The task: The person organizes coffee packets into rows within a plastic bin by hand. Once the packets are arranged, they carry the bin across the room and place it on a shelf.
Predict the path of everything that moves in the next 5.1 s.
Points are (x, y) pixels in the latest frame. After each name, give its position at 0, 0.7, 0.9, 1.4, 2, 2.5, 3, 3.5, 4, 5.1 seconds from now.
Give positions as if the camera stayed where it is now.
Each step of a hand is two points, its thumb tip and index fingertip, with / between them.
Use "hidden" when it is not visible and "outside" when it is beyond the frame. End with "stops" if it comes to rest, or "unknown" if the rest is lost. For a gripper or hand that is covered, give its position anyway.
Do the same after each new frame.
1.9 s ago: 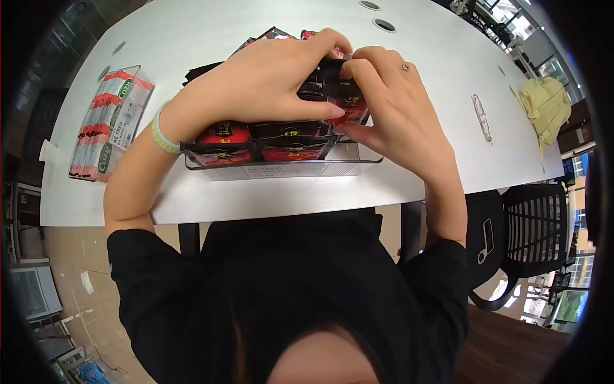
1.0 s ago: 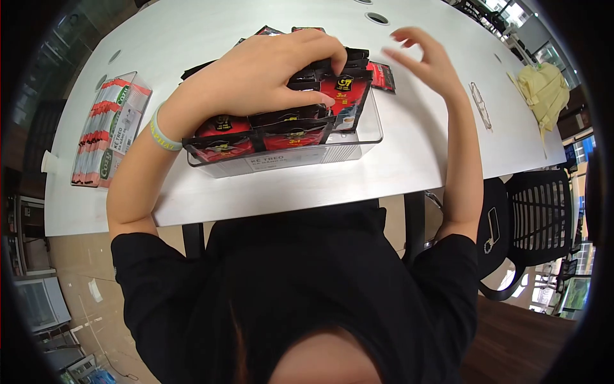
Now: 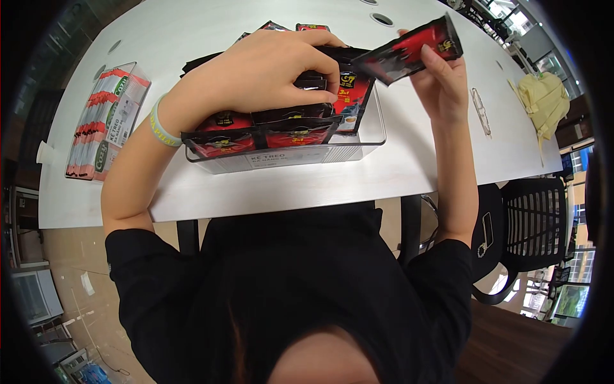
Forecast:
red and black coffee packet: (409, 52) (360, 76) (353, 93) (361, 105) (357, 111) stops
red and black coffee packet: hidden hidden hidden hidden (344, 42) (363, 49) (376, 42) (379, 67) (379, 67) (410, 30)
left hand: (322, 97)/(321, 83) (332, 99)/(316, 70) (327, 96)/(320, 63) (317, 98)/(331, 89) (326, 112)/(321, 94) (325, 103)/(323, 94) (328, 105)/(324, 93) stops
right hand: (424, 41)/(415, 21) (354, 88)/(356, 57) (342, 97)/(350, 30) (349, 115)/(347, 29) (346, 56)/(343, 39) (364, 63)/(379, 48) (378, 49)/(388, 38) (378, 52)/(377, 42) (376, 49)/(383, 40) (414, 24)/(417, 13)

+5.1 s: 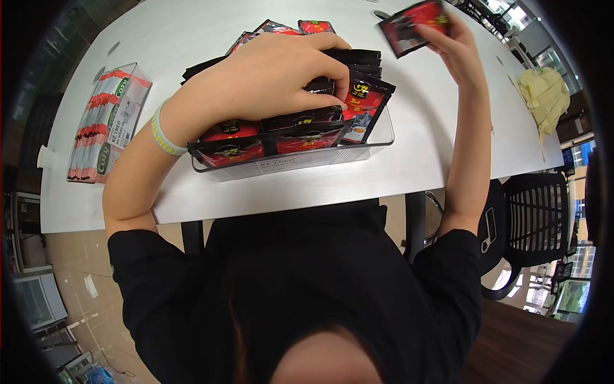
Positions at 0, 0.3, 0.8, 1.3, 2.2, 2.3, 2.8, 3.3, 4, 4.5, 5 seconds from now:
clear plastic bin of coffee packets: (290, 131) (290, 131) (290, 131) (290, 131) (290, 131) (290, 131) (290, 131) (290, 131) (290, 131) (290, 131) (296, 142)
red and black coffee packet: (414, 28) (377, 78) (364, 86) (353, 104) (356, 111) (356, 111) (356, 111) (356, 111) hidden hidden hidden
red and black coffee packet: (242, 42) (242, 42) (242, 42) (242, 42) (242, 42) (242, 42) (265, 21) (338, 5) (373, 98) (360, 109) (377, 181)
right hand: (418, 22)/(420, 10) (377, 104)/(385, 73) (364, 98)/(372, 61) (355, 117)/(322, 37) (370, 44)/(369, 1) (369, 35)/(364, 9) (350, 57)/(350, 25) (354, 55)/(375, 0) (371, 110)/(371, 83) (373, 116)/(358, 34) (316, 60)/(311, 41)

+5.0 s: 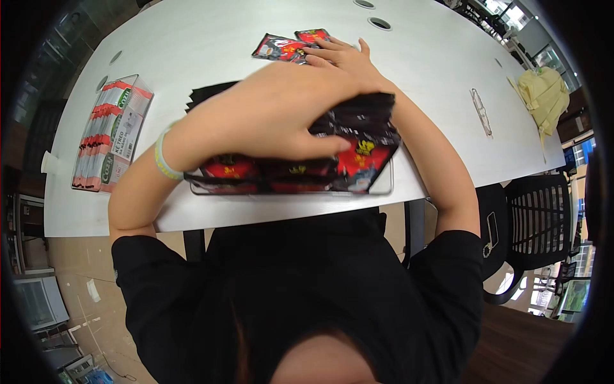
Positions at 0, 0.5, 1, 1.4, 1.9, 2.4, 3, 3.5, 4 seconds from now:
clear plastic bin of coffee packets: (290, 156) (294, 184) (294, 183) (290, 163) (287, 164) (283, 147) (274, 124) stops
red and black coffee packet: (294, 51) (294, 51) (328, 66) (353, 64) (356, 63) (368, 68) (369, 79) (338, 113) (341, 115)
red and black coffee packet: (314, 37) (344, 44) stops
left hand: (338, 142)/(376, 89) (344, 167)/(386, 119) (343, 165)/(388, 116) (340, 139)/(369, 91) (332, 140)/(369, 89) (329, 119)/(347, 66) (315, 92)/(328, 47) (304, 93)/(326, 53) (326, 95)/(327, 47)
right hand: (313, 70)/(308, 52) (342, 51)/(350, 41) (331, 80)/(346, 59) (368, 69)/(367, 53) (365, 66)/(381, 65) (369, 86)/(375, 62) (376, 93)/(368, 50) (352, 118)/(322, 51) (366, 47)/(361, 25)

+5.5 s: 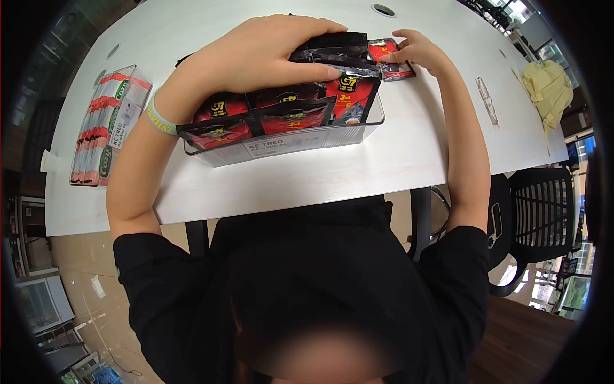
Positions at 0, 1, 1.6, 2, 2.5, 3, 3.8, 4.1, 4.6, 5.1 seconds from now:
red and black coffee packet: (390, 59) (340, 73) (354, 87) (355, 104) (355, 105) (355, 105) (355, 105) (355, 105) hidden hidden
red and black coffee packet: (305, 27) (305, 27) (305, 27) (305, 27) (305, 27) (345, 23) (389, 8) (377, 67) (373, 99) (397, 74)
left hand: (333, 75)/(333, 30) (307, 67)/(327, 34) (334, 83)/(334, 27) (343, 91)/(343, 33) (255, 30)/(257, 10) (270, 60)/(275, 32) (272, 69)/(280, 41) (270, 68)/(281, 40) (238, 65)/(252, 47) (159, 34)/(216, 34)
right hand: (383, 56)/(396, 33) (331, 110)/(322, 19) (356, 115)/(337, 13) (345, 114)/(337, 14) (347, 43)/(334, 15) (352, 43)/(360, 20) (416, 4)/outside (408, 61)/(398, 36) (388, 100)/(390, 85) (494, 89)/(421, 47)

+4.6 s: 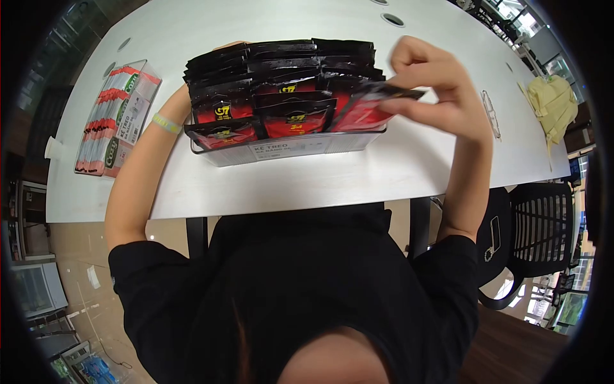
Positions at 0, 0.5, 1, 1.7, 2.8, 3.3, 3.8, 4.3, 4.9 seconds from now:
clear plastic bin of coffee packets: (286, 104) (286, 104) (286, 106) (287, 105) (282, 112) (277, 107) (312, 109) (317, 112) (292, 123)
red and black coffee packet: (372, 108) (402, 84) (341, 123) (356, 117) hidden (392, 144) (392, 144) (392, 144) hidden
left hand: (247, 68)/(262, 50) (172, 33)/(226, 36) (260, 143)/(241, 42) (249, 129)/(251, 45) (281, 168)/(297, 70) (201, 67)/(231, 22) (235, 44)/(270, 55) (220, 56)/(266, 35) (286, 69)/(275, 71)
right hand: (389, 109)/(392, 95) (493, 101)/(425, 59) (362, 118)/(310, 101) (369, 126)/(348, 57) (323, 186)/(326, 45) (367, 132)/(324, 35) (308, 46)/(290, 42) (398, 37)/(356, 48) (350, 48)/(322, 67)

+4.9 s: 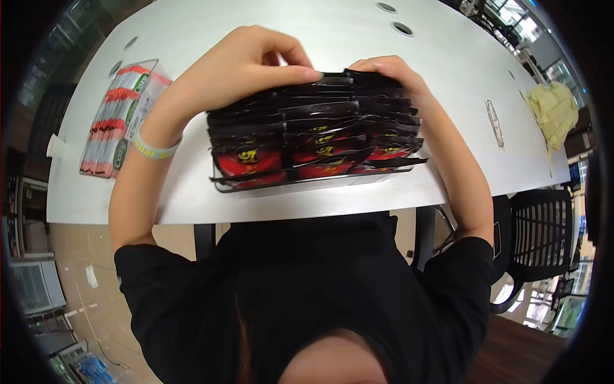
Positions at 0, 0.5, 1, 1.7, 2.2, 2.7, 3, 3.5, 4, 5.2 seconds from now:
clear plastic bin of coffee packets: (315, 132) (318, 133) (314, 136) (336, 114) (336, 114) (336, 114) (338, 119) (343, 125) stops
red and black coffee packet: (251, 180) (251, 180) (251, 180) (295, 160) (299, 150) (298, 151) (303, 159) (301, 169) (298, 163) (301, 163)
left hand: (315, 79)/(300, 79) (234, 72)/(250, 81) (273, 116)/(264, 69) (305, 172)/(291, 141) (296, 176)/(292, 139) (319, 176)/(302, 140) (326, 184)/(300, 133) (327, 199)/(278, 108) (313, 219)/(273, 127) (303, 178)/(292, 160)
right hand: (374, 61)/(345, 77) (282, 83)/(281, 66) (314, 175)/(310, 147) (314, 157)/(326, 147) (301, 182)/(322, 147) (310, 168)/(316, 144) (321, 175)/(323, 157) (326, 184)/(319, 174) (318, 189)/(319, 170) (319, 181)/(329, 157)

